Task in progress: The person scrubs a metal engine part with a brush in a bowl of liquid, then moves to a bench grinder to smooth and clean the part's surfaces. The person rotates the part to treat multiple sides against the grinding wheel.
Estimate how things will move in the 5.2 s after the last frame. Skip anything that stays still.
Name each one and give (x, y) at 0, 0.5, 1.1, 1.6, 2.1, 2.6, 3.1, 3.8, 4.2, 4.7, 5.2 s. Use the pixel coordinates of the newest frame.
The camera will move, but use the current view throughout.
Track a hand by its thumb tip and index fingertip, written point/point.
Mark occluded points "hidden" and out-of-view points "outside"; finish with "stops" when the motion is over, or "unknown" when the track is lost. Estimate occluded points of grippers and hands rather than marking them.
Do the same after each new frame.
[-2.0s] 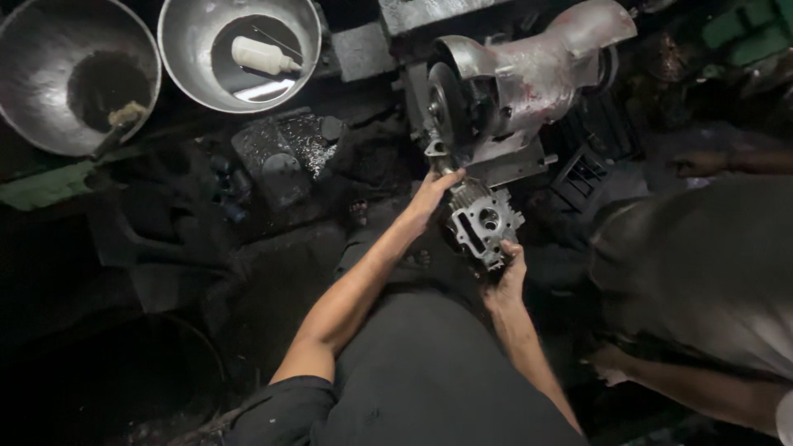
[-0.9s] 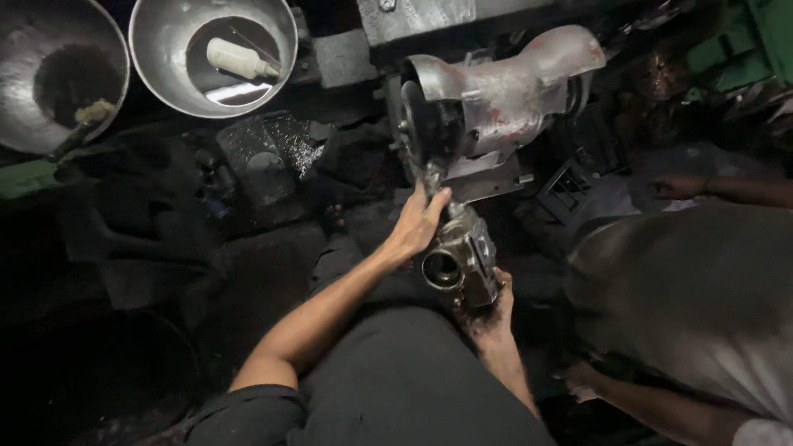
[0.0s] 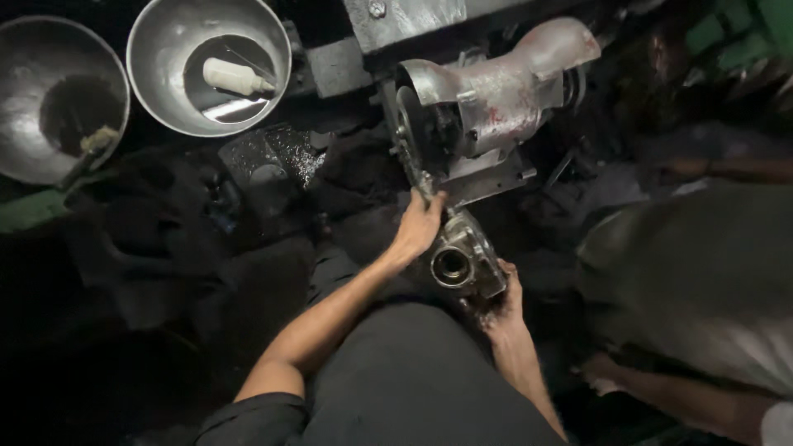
metal engine cylinder head with curved pipe: (467, 258) (485, 286) (452, 266) (446, 256) (464, 272) (466, 262) (460, 236) (379, 243) (364, 245) (382, 226) (372, 200)
left hand: (443, 191)/(427, 183) (488, 239)/(505, 234) (454, 213)/(462, 216) (437, 204)/(446, 204) (464, 228)/(469, 225) (459, 218)/(481, 212) (440, 192)/(464, 203) (363, 253)/(354, 181) (341, 248)/(360, 213) (363, 220)/(389, 215) (355, 203)/(374, 168)
right hand: (507, 257)/(487, 256) (520, 295)/(504, 283) (478, 267)/(483, 258) (468, 256)/(471, 246) (486, 277)/(495, 266) (479, 266)/(496, 258) (470, 227)/(491, 221) (391, 254)/(399, 230) (430, 267)/(428, 235) (446, 196)/(437, 199) (455, 200)/(452, 196)

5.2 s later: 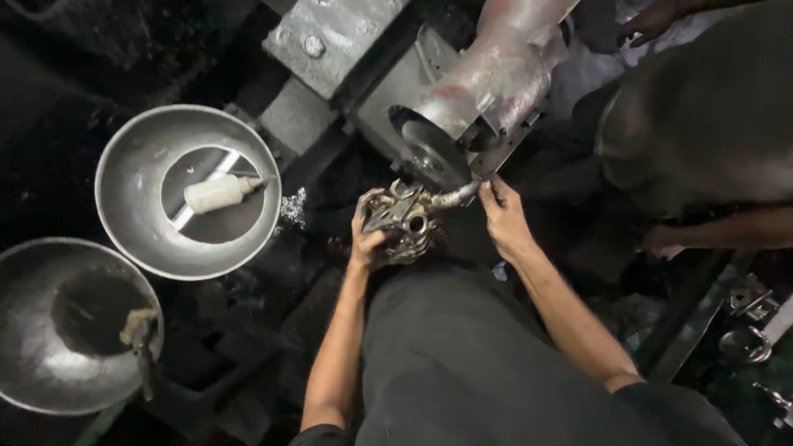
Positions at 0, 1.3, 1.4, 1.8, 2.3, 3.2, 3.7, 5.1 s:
metal engine cylinder head with curved pipe: (401, 224) (383, 245) (387, 245) (396, 223) (402, 264) (404, 255) (397, 209) (416, 228)
left hand: (386, 235)/(381, 192) (392, 270)/(362, 229) (397, 270)/(368, 231) (402, 253)/(382, 204) (410, 298)/(392, 254) (371, 259)/(384, 246) (372, 216)/(375, 212) (434, 276)/(420, 233)
right hand: (481, 183)/(472, 179) (459, 201)/(454, 197) (462, 202)/(456, 193) (471, 185)/(461, 161) (478, 219)/(454, 211) (497, 194)/(490, 220) (465, 164)/(454, 183) (442, 163)/(431, 167)

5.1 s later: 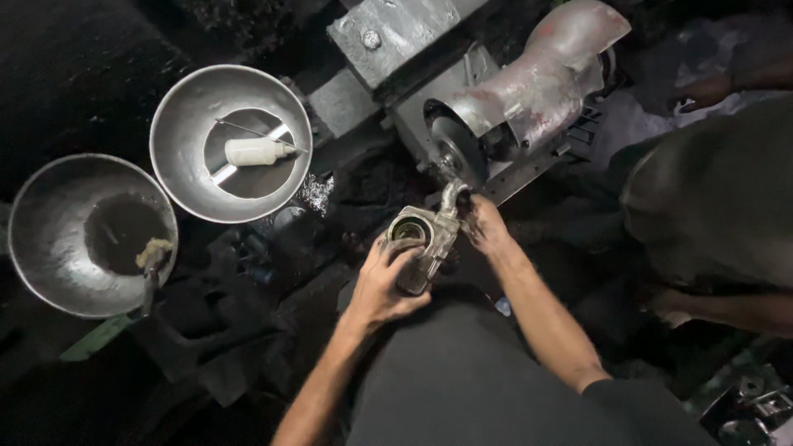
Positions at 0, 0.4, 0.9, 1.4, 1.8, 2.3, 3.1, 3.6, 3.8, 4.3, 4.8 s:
metal engine cylinder head with curved pipe: (420, 245) (421, 231) (446, 229) (424, 251) (427, 272) (400, 264) (434, 230) (430, 236) (422, 240) (440, 223) (436, 227)
left hand: (424, 293)/(419, 249) (407, 278)/(417, 240) (421, 279)/(446, 247) (403, 298)/(428, 282) (404, 267)/(410, 223) (370, 251)/(388, 241) (405, 203)/(426, 215) (404, 207)/(421, 208) (396, 217)/(407, 213) (416, 213)/(416, 200) (425, 225)/(417, 203)
right hand: (461, 191)/(449, 193) (480, 190)/(469, 185) (516, 189)/(509, 196) (500, 241)/(455, 237) (470, 276)/(463, 243) (487, 225)/(474, 221) (513, 190)/(498, 190) (513, 195)/(502, 192) (507, 204)/(495, 204) (509, 195)/(502, 191) (512, 196)/(497, 194)

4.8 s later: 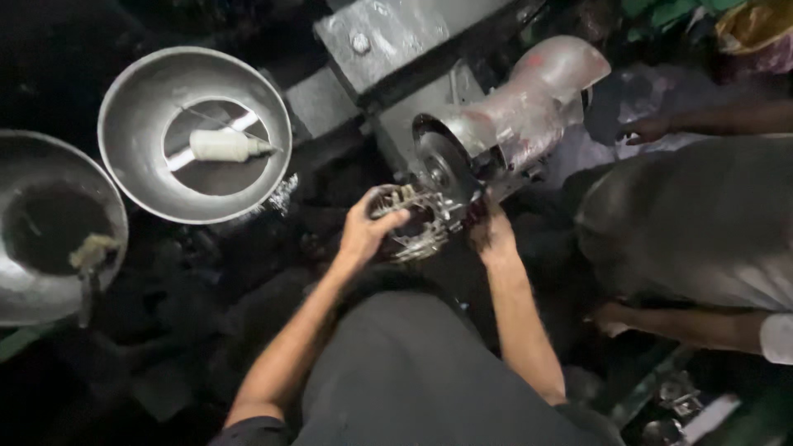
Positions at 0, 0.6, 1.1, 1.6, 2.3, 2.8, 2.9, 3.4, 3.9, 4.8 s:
metal engine cylinder head with curved pipe: (414, 223) (399, 230) (398, 228) (396, 229) (400, 232) (400, 238) (411, 238) (360, 268) (396, 272) (401, 236)
left hand: (407, 219)/(399, 196) (399, 234)/(384, 195) (401, 241)/(393, 194) (400, 255)/(405, 202) (402, 264)/(414, 217) (398, 277)/(418, 230) (408, 278)/(425, 230) (370, 303)/(369, 253) (338, 237)/(357, 240) (374, 220)/(393, 228)
right hand: (487, 198)/(473, 195) (478, 204)/(473, 197) (472, 208)/(468, 198) (466, 207)/(462, 191) (462, 202)/(458, 191) (467, 196)/(462, 187) (474, 194)/(469, 188) (431, 229)/(423, 223) (436, 299)/(424, 252) (471, 207)/(462, 203)

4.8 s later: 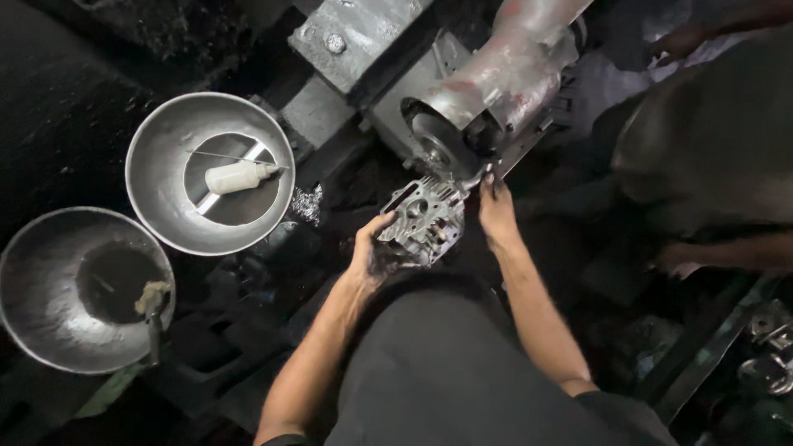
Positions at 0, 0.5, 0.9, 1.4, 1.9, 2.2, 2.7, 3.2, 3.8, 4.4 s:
metal engine cylinder head with curved pipe: (421, 223) (395, 243) (403, 205) (392, 211) (424, 209) (389, 240) (430, 218) (463, 230) (473, 219) (471, 219)
left hand: (388, 214)/(411, 217) (385, 261)/(376, 229) (382, 206)/(387, 189) (381, 224)/(373, 197) (416, 242)/(411, 207) (389, 272)/(381, 238) (426, 255)/(420, 219) (456, 263)/(442, 199) (468, 226)/(449, 189) (461, 227)/(446, 192)
right hand: (486, 176)/(478, 175) (466, 207)/(458, 212) (492, 166)/(476, 175) (474, 182)/(468, 182) (498, 181)/(489, 175) (460, 201)/(455, 186) (525, 182)/(511, 175) (494, 255)/(492, 213) (494, 223)/(493, 202) (489, 225)/(493, 203)

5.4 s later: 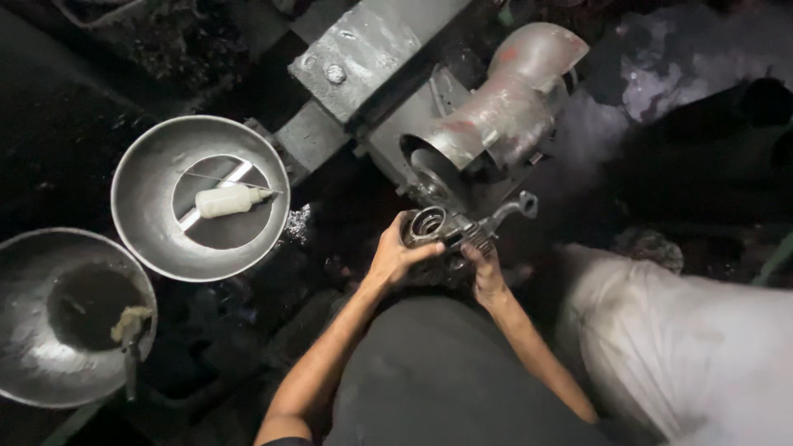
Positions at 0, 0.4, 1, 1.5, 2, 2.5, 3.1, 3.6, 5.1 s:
metal engine cylinder head with curved pipe: (447, 239) (460, 271) (452, 257) (452, 245) (470, 237) (453, 246) (467, 270) (455, 249) (458, 242)
left hand: (441, 245)/(423, 209) (439, 318)/(439, 229) (437, 297)/(432, 232) (449, 260)/(435, 225) (469, 235)/(455, 212) (448, 269)/(427, 224) (463, 305)/(447, 247) (450, 243)/(434, 230) (445, 243)/(435, 223)
right hand: (466, 248)/(461, 226) (465, 297)/(487, 240) (485, 286)/(483, 248) (482, 255)/(464, 238) (499, 233)/(474, 222) (483, 249)/(459, 237) (474, 301)/(480, 249) (467, 252)/(479, 239) (464, 248)/(484, 228)

